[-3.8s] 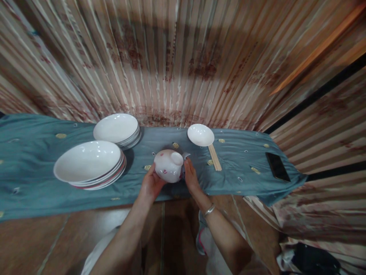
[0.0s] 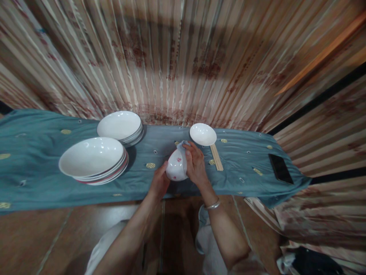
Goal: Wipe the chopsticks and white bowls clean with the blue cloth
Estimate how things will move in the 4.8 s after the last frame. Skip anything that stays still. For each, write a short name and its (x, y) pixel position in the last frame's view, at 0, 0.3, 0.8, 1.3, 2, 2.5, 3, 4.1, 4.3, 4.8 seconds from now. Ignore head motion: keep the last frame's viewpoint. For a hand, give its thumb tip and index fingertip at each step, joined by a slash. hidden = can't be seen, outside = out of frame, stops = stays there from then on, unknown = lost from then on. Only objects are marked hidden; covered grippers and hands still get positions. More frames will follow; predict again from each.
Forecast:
blue cloth: (182, 145) (186, 146) (190, 148) (190, 153) (189, 165) (188, 172) (187, 169) (175, 171) (173, 170) (172, 167)
right hand: (188, 153)/(182, 145) (192, 149)/(185, 145) (196, 148)/(189, 146) (196, 153)/(190, 149) (193, 157)/(187, 154) (191, 164)/(186, 158) (189, 174)/(186, 160) (179, 183)/(172, 170) (178, 183)/(170, 170) (176, 180)/(168, 170)

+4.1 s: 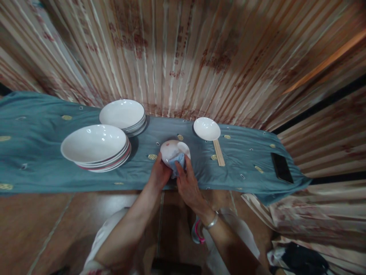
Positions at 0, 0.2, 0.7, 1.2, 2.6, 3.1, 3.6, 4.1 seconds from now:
white bowl with pink flowers: (174, 153) (176, 152) (183, 150) (190, 151) (190, 160) (188, 157) (182, 155) (178, 155)
blue cloth: (177, 163) (175, 162) (175, 159) (178, 155) (202, 147) (204, 156) (198, 162) (195, 162)
left hand: (163, 151)/(169, 145) (164, 151)/(172, 146) (167, 152)/(178, 153) (171, 150)/(182, 153) (181, 157)/(184, 163) (177, 154)/(183, 155) (169, 151)/(176, 149) (164, 151)/(170, 147)
right hand: (180, 175)/(174, 162) (180, 175)/(173, 162) (178, 172)/(170, 162) (181, 167)/(174, 156) (206, 153)/(200, 142) (206, 150)/(199, 146) (201, 150)/(195, 148) (197, 154)/(192, 150)

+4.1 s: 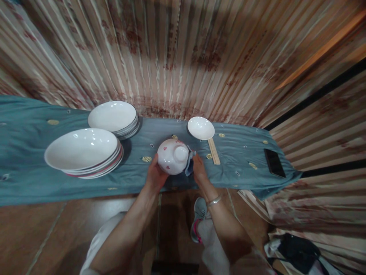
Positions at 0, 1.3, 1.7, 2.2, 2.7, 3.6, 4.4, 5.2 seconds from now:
blue cloth: (190, 163) (178, 160) (174, 158) (176, 152) (181, 150) (190, 158) (182, 164) (174, 164)
left hand: (158, 153)/(164, 148) (155, 153)/(162, 147) (156, 152)/(165, 146) (160, 151)/(169, 146) (169, 150)/(175, 149) (167, 151)/(172, 147) (160, 150)/(166, 145) (158, 152)/(165, 147)
right hand: (192, 154)/(187, 151) (176, 172)/(180, 156) (176, 171)/(171, 157) (175, 166)/(174, 151) (182, 154)/(181, 143) (194, 152)/(189, 149) (186, 160)/(187, 150) (175, 169)/(178, 154)

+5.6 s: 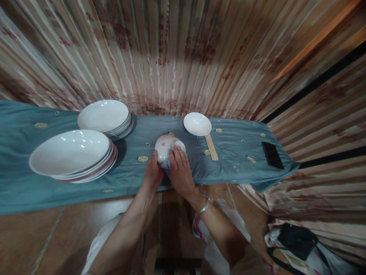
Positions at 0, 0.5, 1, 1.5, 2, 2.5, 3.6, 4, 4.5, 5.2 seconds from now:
white bowl with pink flowers: (168, 150) (172, 151) (177, 152) (176, 152) (172, 152) (168, 154) stops
blue cloth: (170, 159) (175, 152) (189, 146) (192, 148) (188, 150) (184, 154) (180, 152) (179, 150) (176, 150) (176, 153)
left hand: (157, 150)/(166, 146) (166, 151)/(172, 149) (169, 152)/(173, 153) (165, 151)/(170, 148) (159, 151)/(166, 146) (155, 153)/(161, 147) (158, 154)/(164, 148) stops
right hand: (174, 166)/(168, 151) (179, 153)/(180, 137) (192, 144)/(192, 133) (192, 144)/(191, 140) (190, 147)/(188, 144) (186, 153)/(185, 144) (181, 154)/(187, 140) (184, 152)/(182, 143) (176, 154)/(174, 146) (180, 154)/(172, 150)

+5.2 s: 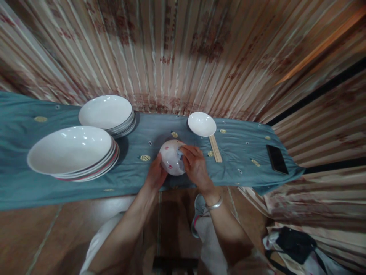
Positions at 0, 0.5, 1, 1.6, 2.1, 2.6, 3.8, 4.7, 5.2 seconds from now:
blue cloth: (181, 154) (183, 151) (183, 153) (180, 153) (183, 151) (189, 157) (186, 152) (187, 158) (177, 155)
left hand: (161, 153)/(167, 147) (161, 152)/(167, 147) (161, 153)/(167, 147) (161, 153)/(168, 147) (163, 153)/(170, 150) (164, 153)/(171, 151) (166, 153)/(173, 151) stops
right hand: (184, 155)/(177, 150) (188, 152)/(182, 150) (189, 158)/(183, 154) (184, 155)/(178, 151) (187, 149)/(183, 148) (194, 157)/(190, 159) (191, 150)/(187, 149) (192, 158)/(187, 157) (181, 159)/(175, 151)

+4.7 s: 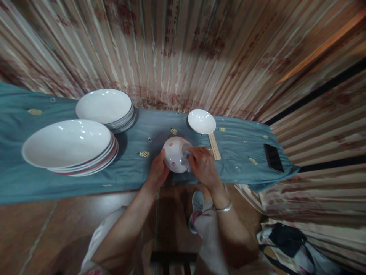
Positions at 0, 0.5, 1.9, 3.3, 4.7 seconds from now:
white bowl with pink flowers: (177, 154) (174, 154) (178, 157) (182, 157) (189, 160)
blue cloth: (187, 155) (177, 151) (194, 158) (195, 151) (205, 142)
left hand: (165, 149)/(172, 149) (165, 149)/(173, 149) (164, 150)/(170, 148) (175, 147)/(180, 149) (180, 154)/(180, 163)
right hand: (192, 155)/(186, 154) (181, 155)/(175, 147) (197, 158)/(192, 154) (198, 153)/(195, 142) (205, 142)/(197, 140)

